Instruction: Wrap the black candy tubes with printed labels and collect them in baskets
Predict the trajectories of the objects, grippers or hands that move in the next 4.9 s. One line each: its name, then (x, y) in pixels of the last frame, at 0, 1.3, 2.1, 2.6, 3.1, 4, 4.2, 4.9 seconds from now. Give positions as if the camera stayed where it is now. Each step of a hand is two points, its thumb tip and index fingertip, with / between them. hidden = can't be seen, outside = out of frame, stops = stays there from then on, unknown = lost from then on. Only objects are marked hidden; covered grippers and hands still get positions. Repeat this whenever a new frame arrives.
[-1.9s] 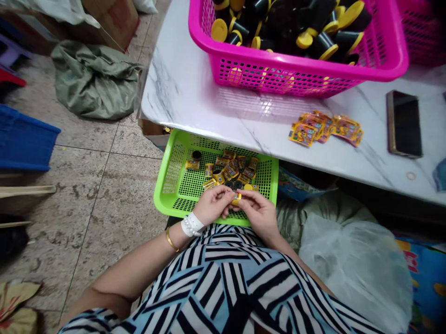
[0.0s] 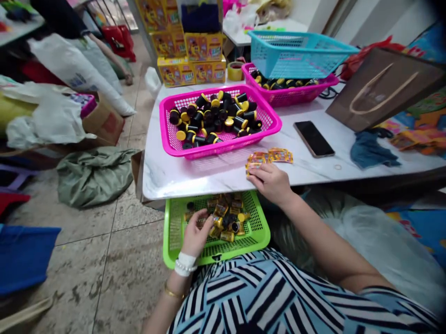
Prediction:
yellow printed label sleeve: (252, 169) (223, 210) (213, 216) (212, 224) (193, 177) (205, 165) (207, 166) (210, 175)
black candy tube with yellow cap: hidden hidden hidden hidden (213, 141) (219, 158) (222, 160) (221, 174)
left hand: (212, 219)/(208, 215) (214, 216)/(218, 216) (211, 220)/(212, 219) (209, 220)/(212, 221) (192, 176)/(191, 178) (206, 163)/(203, 165) (207, 165)/(203, 168) (207, 172)/(205, 176)
right hand: (248, 178)/(247, 174) (227, 203)/(230, 212) (218, 216)/(217, 220) (211, 151)/(216, 156) (219, 145)/(216, 141) (223, 161)/(225, 155) (223, 165)/(226, 159) (223, 179)/(222, 170)

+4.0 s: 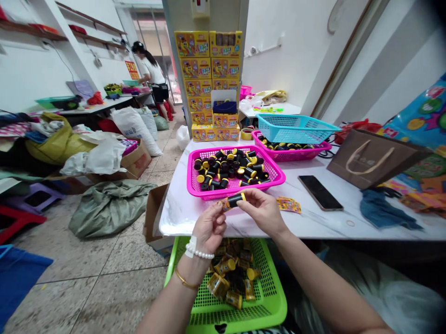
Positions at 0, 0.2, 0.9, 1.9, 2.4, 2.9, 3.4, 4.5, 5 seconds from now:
yellow printed label sleeve: (223, 204) (224, 206) (226, 214) (231, 254) (243, 291) (241, 286) (243, 281) (242, 297) (230, 279)
black candy tube with yellow cap: (236, 199) (238, 202) (236, 214) (242, 251) (245, 291) (243, 286) (245, 281) (243, 297) (230, 279)
left hand: (225, 203)/(221, 204) (225, 204)/(221, 207) (225, 210)/(222, 214) (237, 254)/(238, 250) (241, 283)/(244, 280) (247, 286)/(245, 285) (246, 283)/(244, 279) (241, 277)/(241, 303) (233, 276)/(230, 271)
right hand: (239, 203)/(240, 198) (239, 207)/(241, 202) (238, 219)/(237, 210) (243, 261)/(240, 240) (252, 296)/(246, 281) (247, 298)/(245, 285) (249, 288)/(249, 283) (248, 299)/(243, 295) (265, 193)/(260, 190)

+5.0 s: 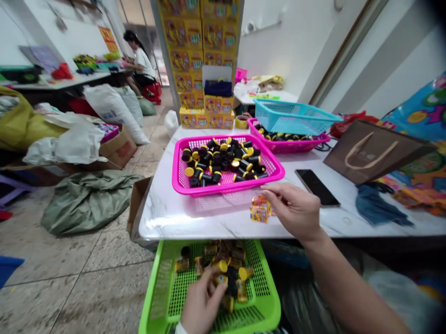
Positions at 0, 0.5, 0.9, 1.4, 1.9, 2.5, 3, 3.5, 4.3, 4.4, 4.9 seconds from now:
black candy tube with yellow cap: hidden (223, 175) (231, 165) (230, 212) (230, 212) (230, 212) (230, 212) (230, 212) (228, 213) (231, 219) (230, 263)
yellow printed label sleeve: hidden hidden hidden hidden (258, 214) (258, 213) (231, 270) (230, 277) (218, 282) (218, 281) (216, 268)
left hand: (224, 278)/(221, 270) (211, 272)/(210, 268) (213, 277)/(212, 273) (223, 272)/(221, 270) (249, 269)/(247, 271) (243, 272)/(241, 274) (231, 271)/(228, 275) (222, 284)/(226, 280) (215, 283)/(213, 284) (213, 281)/(213, 280) (214, 265)/(212, 268)
right hand: (264, 190)/(258, 187) (225, 183)/(220, 182) (233, 176)/(222, 162) (251, 215)/(249, 199) (259, 220)/(258, 213) (263, 212)/(266, 215) (239, 278)/(243, 289) (239, 279)/(243, 293) (230, 223)/(226, 211) (230, 228)/(226, 217) (231, 270)/(233, 258)

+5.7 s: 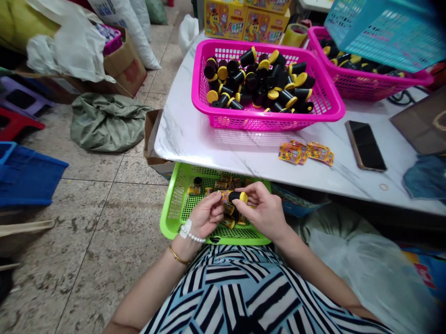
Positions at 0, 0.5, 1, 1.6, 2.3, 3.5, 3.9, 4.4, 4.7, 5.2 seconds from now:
black candy tube with yellow cap: (237, 198) (229, 207) (235, 208) (232, 215) (235, 216) (227, 205) hidden hidden hidden hidden
yellow printed label sleeve: (226, 197) (222, 204) (233, 207) (228, 212) (233, 215) (228, 204) hidden hidden hidden hidden
yellow printed label sleeve: hidden hidden hidden hidden hidden (291, 147) (286, 154) (248, 184) (247, 186) (240, 189)
left hand: (224, 194)/(223, 197) (232, 205)/(231, 202) (230, 202)/(232, 204) (238, 209)/(236, 209) (239, 219)/(240, 213) (242, 207)/(232, 199) (254, 192)/(248, 190) (246, 184)/(239, 189) (231, 188)/(234, 193) (228, 193)/(230, 195)
right hand: (236, 203)/(241, 196) (231, 217)/(234, 206) (240, 214)/(236, 204) (236, 222)/(237, 210) (239, 224)/(240, 215) (292, 157)/(292, 149) (283, 163)/(280, 164) (254, 180)/(256, 193) (254, 184)/(255, 201) (246, 187)/(248, 204)

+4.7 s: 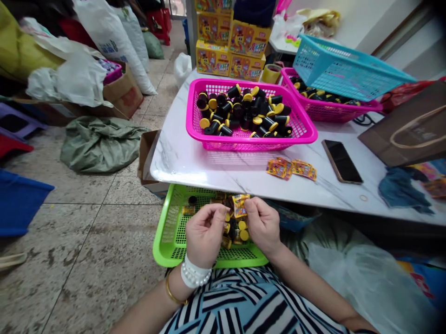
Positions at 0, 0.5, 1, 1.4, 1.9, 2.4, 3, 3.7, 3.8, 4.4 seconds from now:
yellow printed label sleeve: (240, 206) (234, 209) (218, 205) (206, 196) (218, 189) (231, 197) (227, 200) (229, 218) (234, 218) (230, 220)
black candy tube with yellow cap: hidden hidden hidden (249, 130) (266, 143) (245, 197) (241, 203) (237, 219) (238, 219) (233, 220)
left hand: (224, 209)/(228, 213) (222, 214)/(224, 216) (217, 207)/(216, 211) (203, 195)/(203, 201) (214, 192)/(217, 193) (227, 195)/(228, 197) (225, 198)/(226, 203) (237, 214)/(238, 213) (234, 213)/(237, 212) (238, 222)/(237, 218)
right hand: (246, 203)/(249, 220) (239, 207)/(242, 224) (221, 213)/(225, 223) (248, 136)/(250, 135) (262, 149)/(262, 130) (248, 194)/(248, 193) (237, 210)/(242, 198) (241, 226)/(237, 211) (242, 226)/(239, 212) (237, 227)/(238, 221)

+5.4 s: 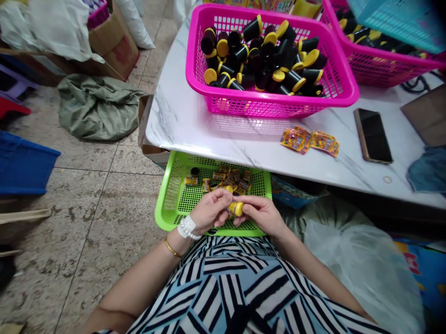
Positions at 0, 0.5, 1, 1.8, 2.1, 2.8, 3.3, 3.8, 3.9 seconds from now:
left hand: (234, 198)/(234, 201) (237, 195)/(235, 206) (238, 200)/(236, 205) (241, 202)/(240, 198) (236, 205)/(235, 196) (233, 202)/(230, 207) (238, 203)/(227, 211) (238, 208)/(236, 208) (237, 208)/(237, 207)
right hand: (241, 208)/(234, 202) (240, 214)/(240, 205) (244, 207)/(242, 207) (236, 213)/(240, 205) (238, 210)/(239, 204) (233, 219)/(237, 204) (233, 218)/(237, 206) (236, 214)/(238, 209) (237, 213)/(238, 208)

